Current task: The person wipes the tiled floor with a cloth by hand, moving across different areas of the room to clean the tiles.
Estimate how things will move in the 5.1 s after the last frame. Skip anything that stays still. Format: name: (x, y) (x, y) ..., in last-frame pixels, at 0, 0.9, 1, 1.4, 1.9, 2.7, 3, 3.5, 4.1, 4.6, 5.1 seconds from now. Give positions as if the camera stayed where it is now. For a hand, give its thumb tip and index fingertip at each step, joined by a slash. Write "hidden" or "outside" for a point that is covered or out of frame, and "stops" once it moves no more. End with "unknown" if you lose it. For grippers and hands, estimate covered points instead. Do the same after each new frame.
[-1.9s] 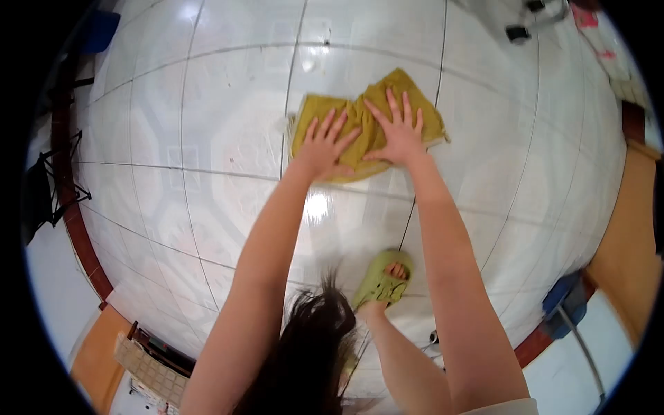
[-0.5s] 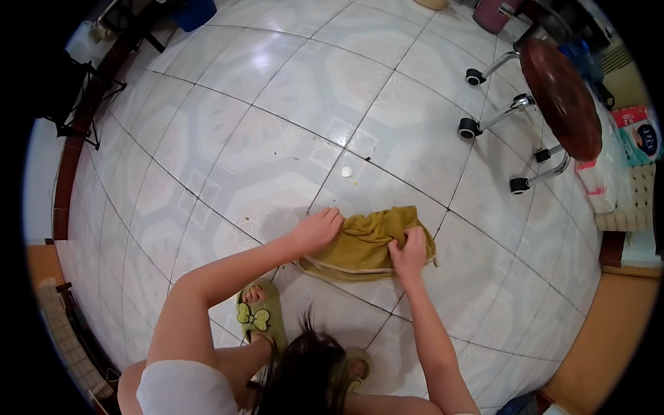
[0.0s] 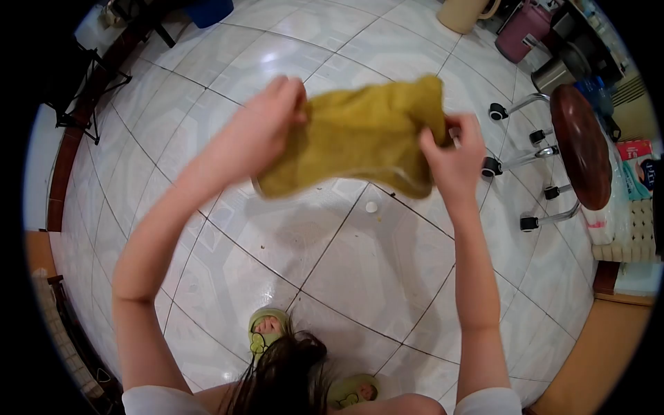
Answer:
mustard yellow cloth: (355, 135) (331, 114) (335, 127) (357, 221) (342, 245) (279, 310) (239, 289) (252, 263) (385, 287) (319, 319) (335, 406)
left hand: (296, 117)/(297, 104) (325, 116)/(326, 99) (328, 129)/(331, 112) (352, 232)/(352, 210) (326, 241)/(342, 228) (251, 300)/(253, 288) (203, 296)/(206, 283) (248, 275)/(248, 255) (376, 290)/(398, 279) (298, 323)/(314, 312) (321, 410)/(333, 405)
right hand: (423, 132)/(441, 122) (342, 113)/(342, 93) (347, 127)/(348, 105) (371, 227)/(374, 200) (355, 251)/(366, 229) (311, 311)/(300, 298) (283, 278)/(255, 265) (264, 252)/(252, 236) (403, 286)/(417, 271) (332, 321)/(334, 303) (345, 410)/(347, 400)

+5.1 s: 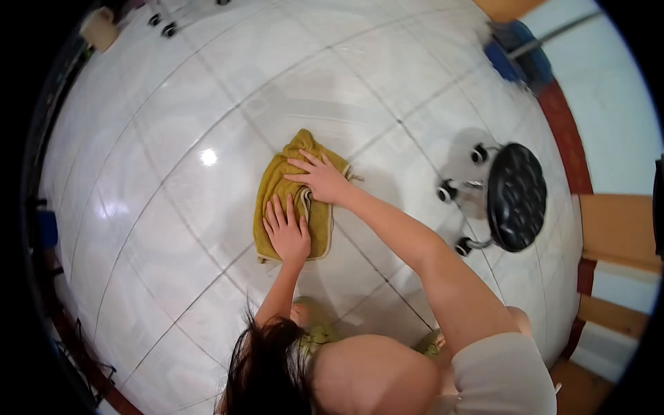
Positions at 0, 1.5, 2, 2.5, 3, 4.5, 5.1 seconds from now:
mustard yellow cloth: (295, 195) (497, 322) (507, 331) (539, 348) (539, 328) (251, 140) (250, 136)
left hand: (302, 217)/(288, 196) (491, 329)/(502, 319) (497, 317)/(503, 313) (538, 336)/(541, 336) (538, 319)/(544, 318) (242, 157)/(232, 142) (240, 179)/(238, 169)
right hand: (313, 188)/(287, 177) (501, 326)/(504, 314) (509, 342)/(516, 331) (527, 364)/(542, 355) (526, 346)/(540, 331) (267, 137)/(258, 115) (284, 126)/(284, 120)

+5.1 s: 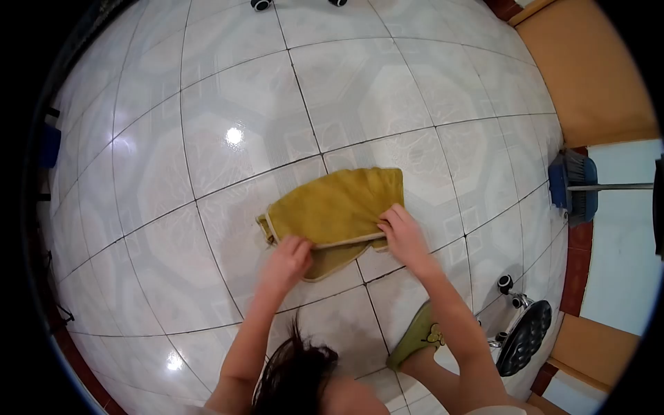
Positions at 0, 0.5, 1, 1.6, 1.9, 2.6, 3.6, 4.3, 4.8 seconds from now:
mustard yellow cloth: (336, 216) (344, 220) (351, 108) (264, 128) (220, 55) (249, 77) (398, 28) (405, 4) outside
left hand: (306, 255)/(309, 245) (341, 245)/(348, 220) (348, 129)/(350, 106) (269, 159)/(251, 141) (218, 70)/(213, 57) (252, 89)/(247, 73) (402, 41)/(401, 27) outside outside
right hand: (380, 226)/(384, 220) (357, 229)/(363, 196) (358, 116)/(359, 91) (273, 143)/(256, 114) (224, 64)/(219, 47) (260, 87)/(259, 66) (409, 40)/(406, 27) (407, 10)/(415, 2) (378, 4)/outside

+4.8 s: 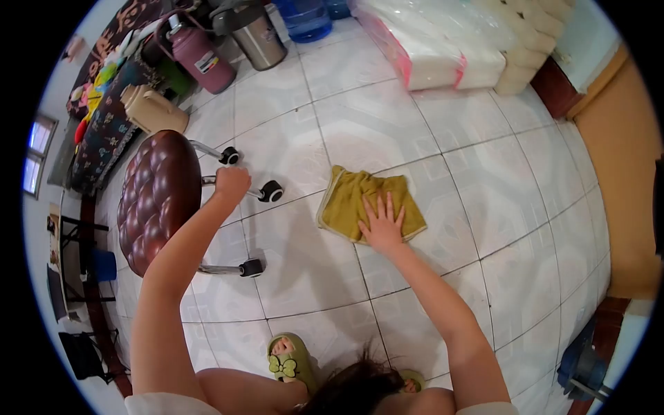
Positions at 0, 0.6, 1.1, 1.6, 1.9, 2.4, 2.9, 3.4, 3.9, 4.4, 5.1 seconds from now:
mustard yellow cloth: (369, 205) (334, 207) (321, 205) (292, 179) (285, 126) (276, 82) (275, 83) (352, 144) (340, 75) (333, 46) (362, 102)
left hand: (248, 180)/(240, 182) (285, 207)/(293, 192) (291, 223)/(288, 200) (281, 193)/(276, 170) (275, 138)/(272, 118) (275, 90)/(264, 80) (276, 92)/(266, 83) (356, 162)/(340, 142) (343, 87)/(328, 73) (329, 49)/(320, 41) (366, 115)/(350, 94)
right hand: (359, 223)/(365, 197) (329, 223)/(329, 197) (325, 218)/(331, 190) (296, 200)/(298, 169) (285, 142)/(289, 117) (273, 90)/(276, 75) (275, 94)/(279, 77) (358, 166)/(357, 140) (344, 86)/(342, 68) (332, 51)/(337, 37) (367, 121)/(368, 97)

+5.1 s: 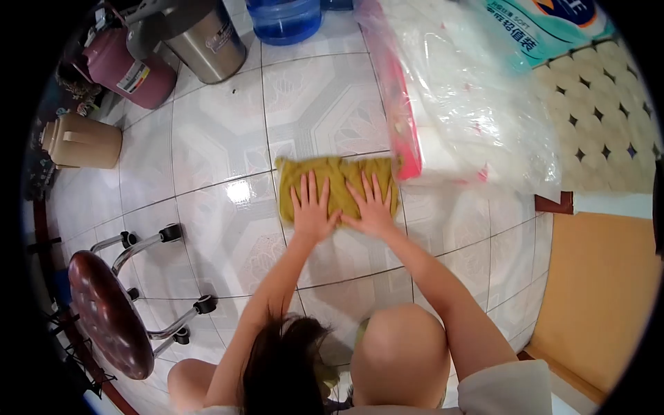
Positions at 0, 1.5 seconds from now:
mustard yellow cloth: (338, 189) (365, 229)
left hand: (340, 210)/(326, 177) (377, 250)/(358, 223)
right hand: (341, 219)/(348, 182) (377, 256)/(376, 223)

